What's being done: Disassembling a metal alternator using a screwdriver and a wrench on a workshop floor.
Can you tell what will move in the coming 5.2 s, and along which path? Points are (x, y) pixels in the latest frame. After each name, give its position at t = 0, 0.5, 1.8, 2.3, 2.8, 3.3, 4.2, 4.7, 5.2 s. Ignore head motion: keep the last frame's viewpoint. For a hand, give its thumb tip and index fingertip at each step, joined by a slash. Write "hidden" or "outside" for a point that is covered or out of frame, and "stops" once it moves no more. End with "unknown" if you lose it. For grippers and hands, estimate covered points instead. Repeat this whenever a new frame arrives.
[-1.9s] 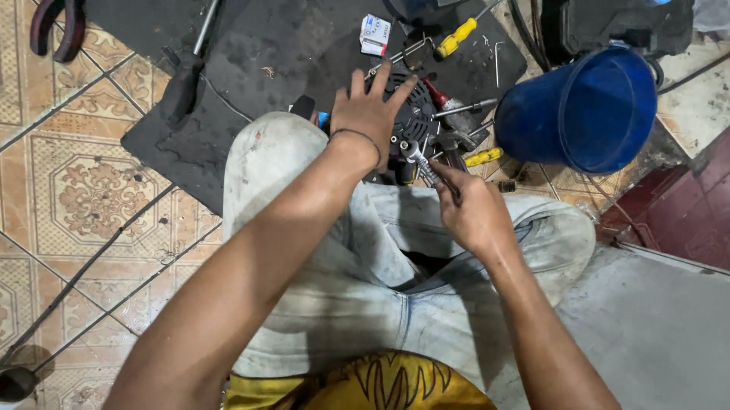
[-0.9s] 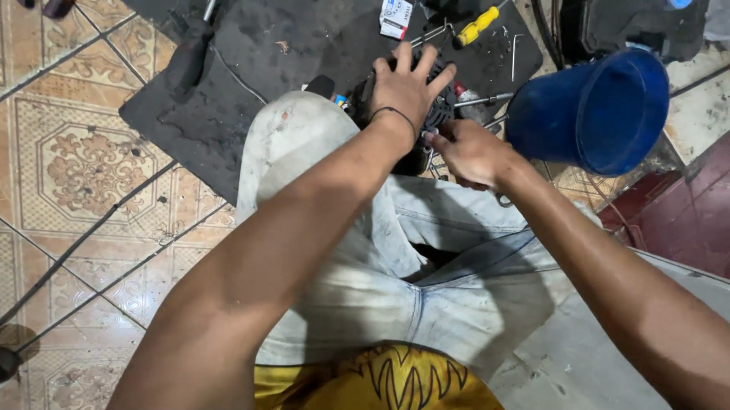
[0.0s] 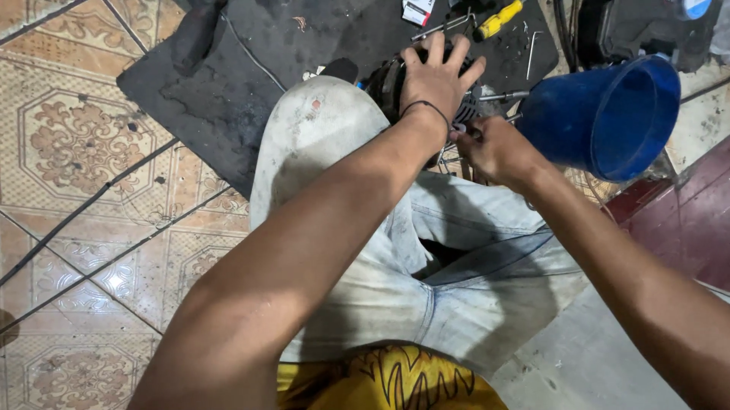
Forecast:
silver combination wrench: (493, 167) (498, 163) (529, 150) (485, 173) (467, 181) (461, 176) (460, 172) (469, 165) (457, 165)
black metal alternator: (431, 96) (432, 91) (427, 100) (443, 97) (449, 95) (450, 99) (446, 96) (446, 94) (442, 99)
left hand: (434, 119)/(479, 54) (435, 107)/(482, 54) (425, 97)/(474, 54) (418, 136)/(482, 43) (426, 135)/(475, 40) (425, 134)/(475, 46) (418, 129)/(482, 50) (421, 131)/(486, 51) (433, 138)/(477, 59)
right hand: (453, 136)/(459, 153) (453, 137)/(464, 160) (571, 155)/(572, 151) (506, 193)/(502, 198) (472, 192)/(460, 193) (458, 178)/(447, 203) (457, 175)/(450, 184) (464, 171)/(455, 175) (461, 165)/(449, 169)

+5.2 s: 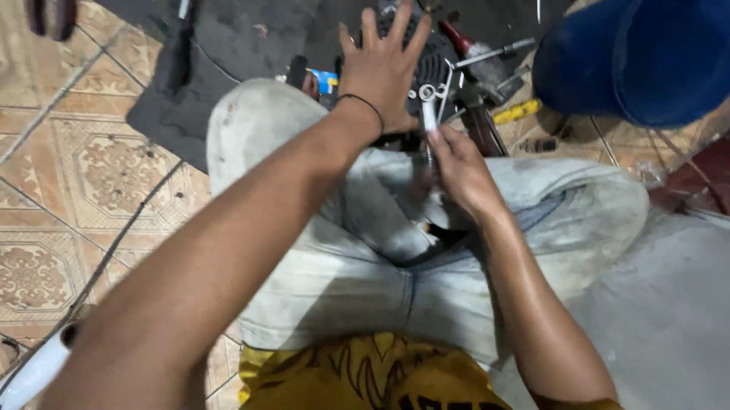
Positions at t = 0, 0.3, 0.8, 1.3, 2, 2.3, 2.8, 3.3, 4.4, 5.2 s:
silver combination wrench: (431, 139) (432, 139) (425, 142) (431, 134) (437, 125) (438, 122) (463, 110) (456, 141) (451, 130) (451, 126)
left hand: (408, 115)/(424, 14) (407, 113)/(431, 19) (401, 115)/(424, 20) (399, 110)/(424, 11) (410, 96)/(409, 6) (411, 94)/(408, 7) (410, 98)/(447, 31) (425, 93)/(416, 3) (436, 96)/(418, 4) (439, 94)/(420, 18)
right hand: (434, 138)/(424, 144) (433, 130)/(421, 147) (425, 129)/(419, 149) (427, 121)/(426, 140) (431, 111)/(433, 139) (430, 109)/(434, 140) (452, 109)/(468, 129) (456, 118)/(454, 150) (449, 99)/(449, 135) (450, 100)/(449, 139)

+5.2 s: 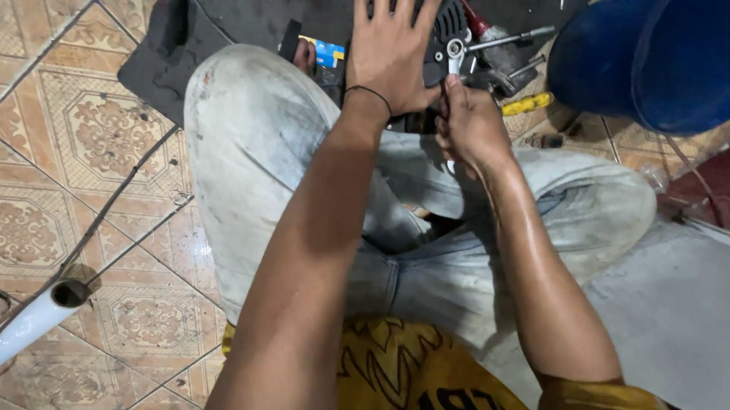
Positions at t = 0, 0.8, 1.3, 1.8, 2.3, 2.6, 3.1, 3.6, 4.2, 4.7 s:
silver combination wrench: (452, 105) (490, 82) (465, 94) (456, 97) (469, 101) (479, 91) (474, 105) (480, 77) (473, 80) (473, 103)
left hand: (443, 72)/outside (435, 73)/outside (438, 74)/outside (435, 69)/outside (433, 78)/outside (430, 74)/outside (441, 72)/outside (442, 56)/(419, 9) (436, 66)/outside (447, 88)/outside
right hand: (454, 77)/(448, 118) (510, 56)/(469, 89) (463, 83)/(454, 95) (454, 79)/(447, 109) (464, 84)/(458, 113) (466, 79)/(461, 101) (467, 91)/(467, 119) (467, 75)/(474, 100) (463, 84)/(466, 87) (454, 96)/(454, 113)

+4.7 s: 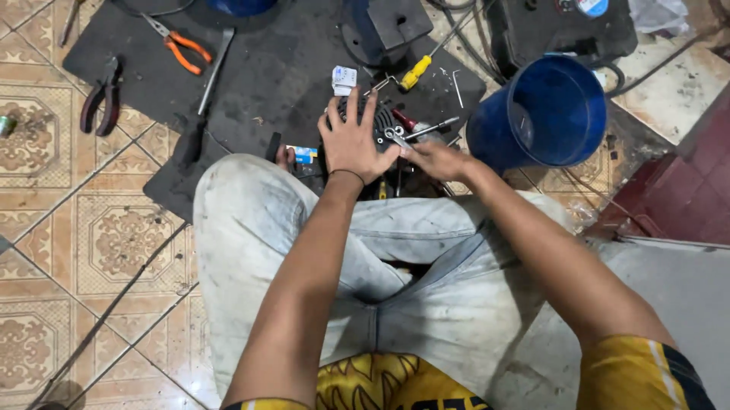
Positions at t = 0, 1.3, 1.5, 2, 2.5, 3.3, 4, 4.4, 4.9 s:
silver combination wrench: (417, 157) (413, 149) (413, 144) (417, 148) (419, 137) (416, 122) (411, 112) stops
left hand: (396, 151)/(374, 94) (386, 123)/(380, 100) (383, 119)/(376, 96) (399, 108)/(377, 106) (385, 94)/(377, 97) (368, 92)/(353, 103) (378, 95)/(381, 108) (374, 96)/(379, 105) (377, 105)/(381, 112)
right hand: (403, 155)/(408, 167) (456, 156)/(434, 154) (460, 150)/(434, 156) (473, 149)/(440, 152) (474, 144)/(440, 143) (475, 121)/(439, 125) (468, 100)/(435, 114) (466, 88)/(434, 106) (463, 87)/(435, 108)

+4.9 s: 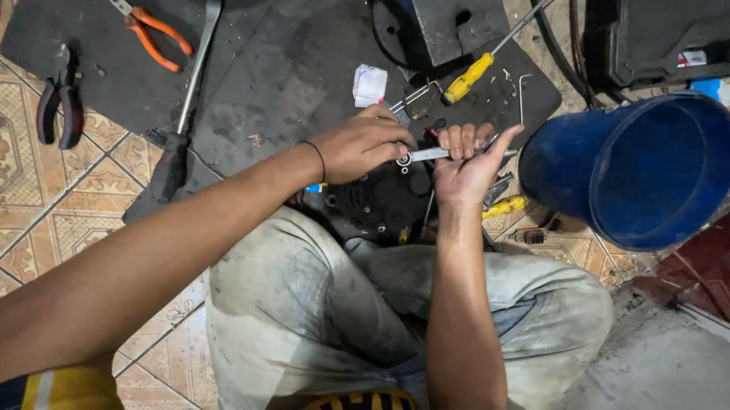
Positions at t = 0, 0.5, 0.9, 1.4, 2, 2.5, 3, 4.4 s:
silver combination wrench: (451, 150) (456, 157) (457, 159) (451, 177) (458, 169) stops
black metal alternator: (376, 190) (376, 195) (378, 190) (368, 194) (388, 190) (384, 191) (384, 194) (393, 182)
left hand: (402, 151)/(407, 154) (408, 157)/(412, 159) (413, 159)/(417, 158) (421, 168)/(405, 175) (418, 156)/(426, 157) (415, 163)/(424, 156) (414, 163)/(425, 155) (413, 169)/(428, 161)
right hand: (528, 131)/(483, 152) (536, 143)/(489, 158) (534, 153)/(489, 165) (535, 163)/(487, 173) (536, 177)/(487, 182) (538, 171)/(490, 178) (538, 164)/(492, 176) (521, 144)/(487, 170)

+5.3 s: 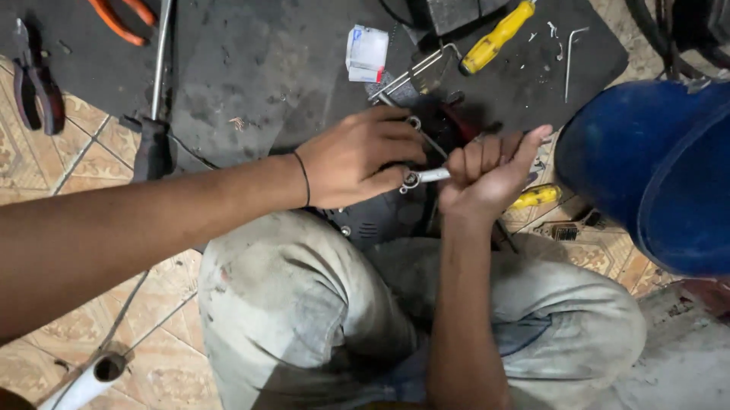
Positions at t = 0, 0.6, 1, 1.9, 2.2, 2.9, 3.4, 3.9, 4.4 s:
silver combination wrench: (468, 169) (467, 174) (467, 185) (477, 179) (484, 186) (493, 190) (492, 191) (499, 165) (489, 167)
left hand: (407, 169)/(432, 168) (400, 157)/(426, 170) (407, 164)/(428, 171) (412, 170)/(426, 180) (414, 160)/(437, 180) (442, 152)/(446, 174) (458, 155)/(449, 174) (501, 148)/(442, 156) (477, 136)/(469, 145)
right hand: (547, 141)/(505, 171) (542, 128)/(509, 165) (542, 149)/(504, 181) (570, 162)/(528, 186) (579, 151)/(539, 182) (590, 133)/(555, 170) (573, 133)/(549, 173) (585, 101)/(567, 150) (589, 76)/(554, 131)

